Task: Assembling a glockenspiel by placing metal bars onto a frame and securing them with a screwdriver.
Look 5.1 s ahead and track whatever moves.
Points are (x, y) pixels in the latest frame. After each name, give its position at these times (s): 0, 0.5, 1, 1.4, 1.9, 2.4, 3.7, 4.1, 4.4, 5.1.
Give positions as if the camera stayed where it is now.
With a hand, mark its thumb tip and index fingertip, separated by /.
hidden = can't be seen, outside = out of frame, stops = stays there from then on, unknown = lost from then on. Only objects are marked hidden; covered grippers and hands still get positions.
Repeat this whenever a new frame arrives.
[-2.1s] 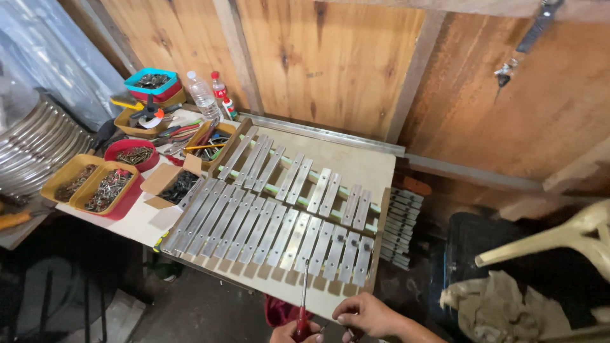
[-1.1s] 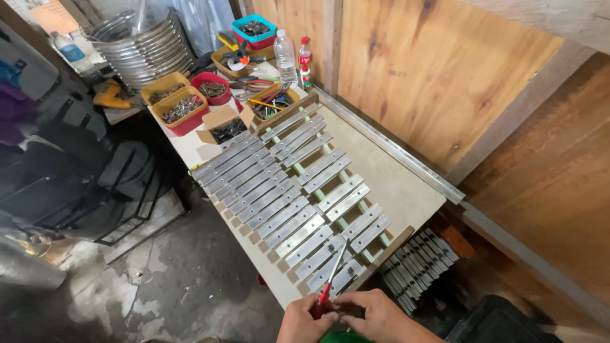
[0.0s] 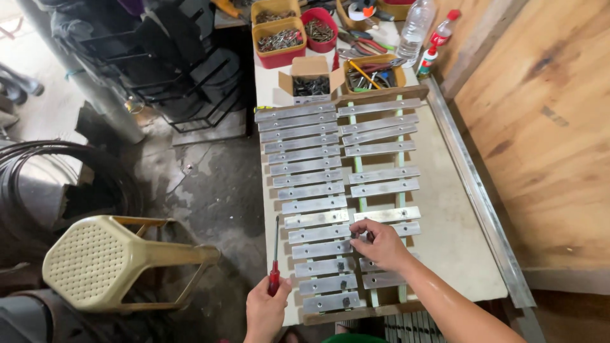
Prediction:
red-handled screwdriver: (275, 259) (274, 252) (273, 251) (273, 240) (279, 232) stops
small black screw: (356, 234) (347, 238) (342, 241) (360, 236) (358, 244) (356, 245) (361, 239) (355, 244) stops
left hand: (287, 279)/(282, 295) (285, 272)/(286, 281) (282, 270)/(283, 279) (282, 257)/(286, 265) (290, 254)/(291, 259) stops
right hand: (353, 241)/(350, 232) (346, 242)/(342, 236) (345, 243)/(339, 238) (361, 242)/(356, 235) (360, 249)/(352, 242) (358, 250)/(351, 244) (363, 244)/(356, 237) (356, 248)/(351, 242) stops

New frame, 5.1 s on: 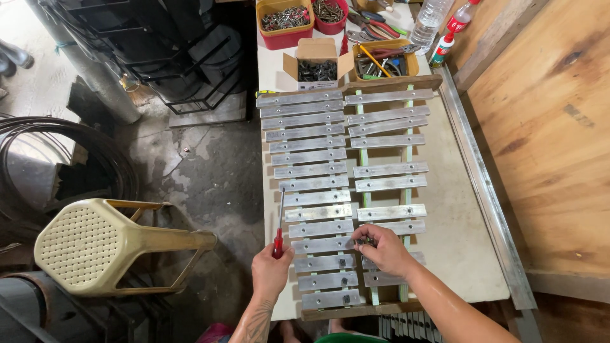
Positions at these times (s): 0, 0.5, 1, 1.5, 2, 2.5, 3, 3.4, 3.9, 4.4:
red-handled screwdriver: (279, 227) (272, 229) (266, 234) (265, 234) (268, 232) (278, 229) stops
small black screw: (356, 242) (358, 237) (343, 244) (342, 244) (342, 244) (366, 247) (365, 253) stops
left hand: (290, 250)/(291, 254) (283, 249)/(285, 256) (278, 253)/(279, 263) (277, 253)/(278, 263) (279, 253)/(281, 261) (288, 250)/(289, 255) stops
right hand: (358, 246)/(353, 241) (356, 243)/(352, 237) (347, 248)/(339, 240) (346, 248)/(338, 242) (347, 248)/(339, 241) (366, 257)/(355, 239) (369, 264)/(354, 247) (369, 264)/(354, 246) (368, 264)/(354, 245) (370, 266)/(357, 251)

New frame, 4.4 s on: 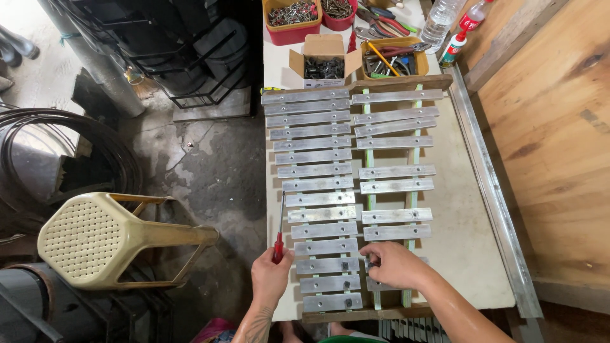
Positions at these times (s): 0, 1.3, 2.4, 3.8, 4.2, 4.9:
red-handled screwdriver: (280, 231) (277, 240) (271, 243) (292, 257) (323, 258) (331, 257)
small black screw: (370, 258) (356, 246) (345, 244) stops
left hand: (290, 252)/(291, 260) (286, 262)/(288, 269) (282, 264)/(283, 274) (284, 262)/(270, 239) (321, 263)/(314, 249) (333, 259)/(325, 246)
right hand: (374, 271)/(360, 254) (361, 250)/(353, 244) (348, 249)/(345, 241) (346, 253)/(344, 233) stops

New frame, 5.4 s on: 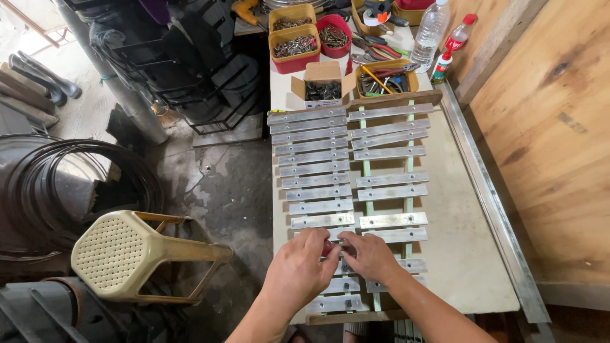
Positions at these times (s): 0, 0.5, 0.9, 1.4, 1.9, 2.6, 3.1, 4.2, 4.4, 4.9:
red-handled screwdriver: (329, 248) (333, 247) (328, 245) (330, 244) (340, 239) (346, 239) (350, 238) hidden hidden hidden
left hand: (337, 249)/(327, 239) (336, 251)/(330, 243) (338, 244)/(326, 238) (344, 240)/(323, 245) (350, 239)/(332, 242) (345, 239)/(335, 242) (351, 240)/(345, 235) (349, 237)/(338, 235) (350, 239)/(340, 240) (347, 242)/(347, 234)
right hand: (343, 253)/(339, 237) (342, 253)/(338, 239) (343, 253)/(339, 240) (345, 256)/(338, 246) (348, 249)/(339, 250) (349, 252)/(350, 260) (352, 251)/(356, 257) stops

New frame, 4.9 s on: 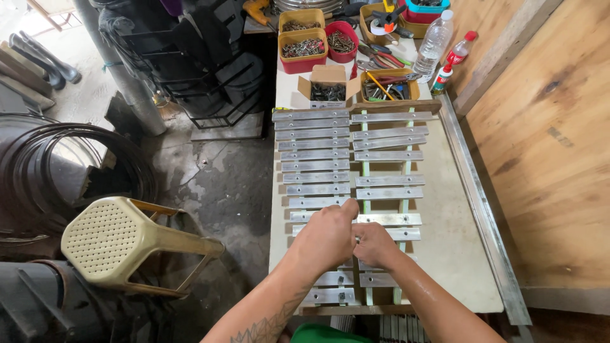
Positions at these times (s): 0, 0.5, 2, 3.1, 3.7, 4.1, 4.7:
left hand: (348, 232)/(348, 225) (366, 236)/(348, 215) (345, 230)/(344, 231) (358, 234)/(347, 221) (352, 232)/(344, 231) (351, 233)/(346, 231) (356, 237)/(347, 228)

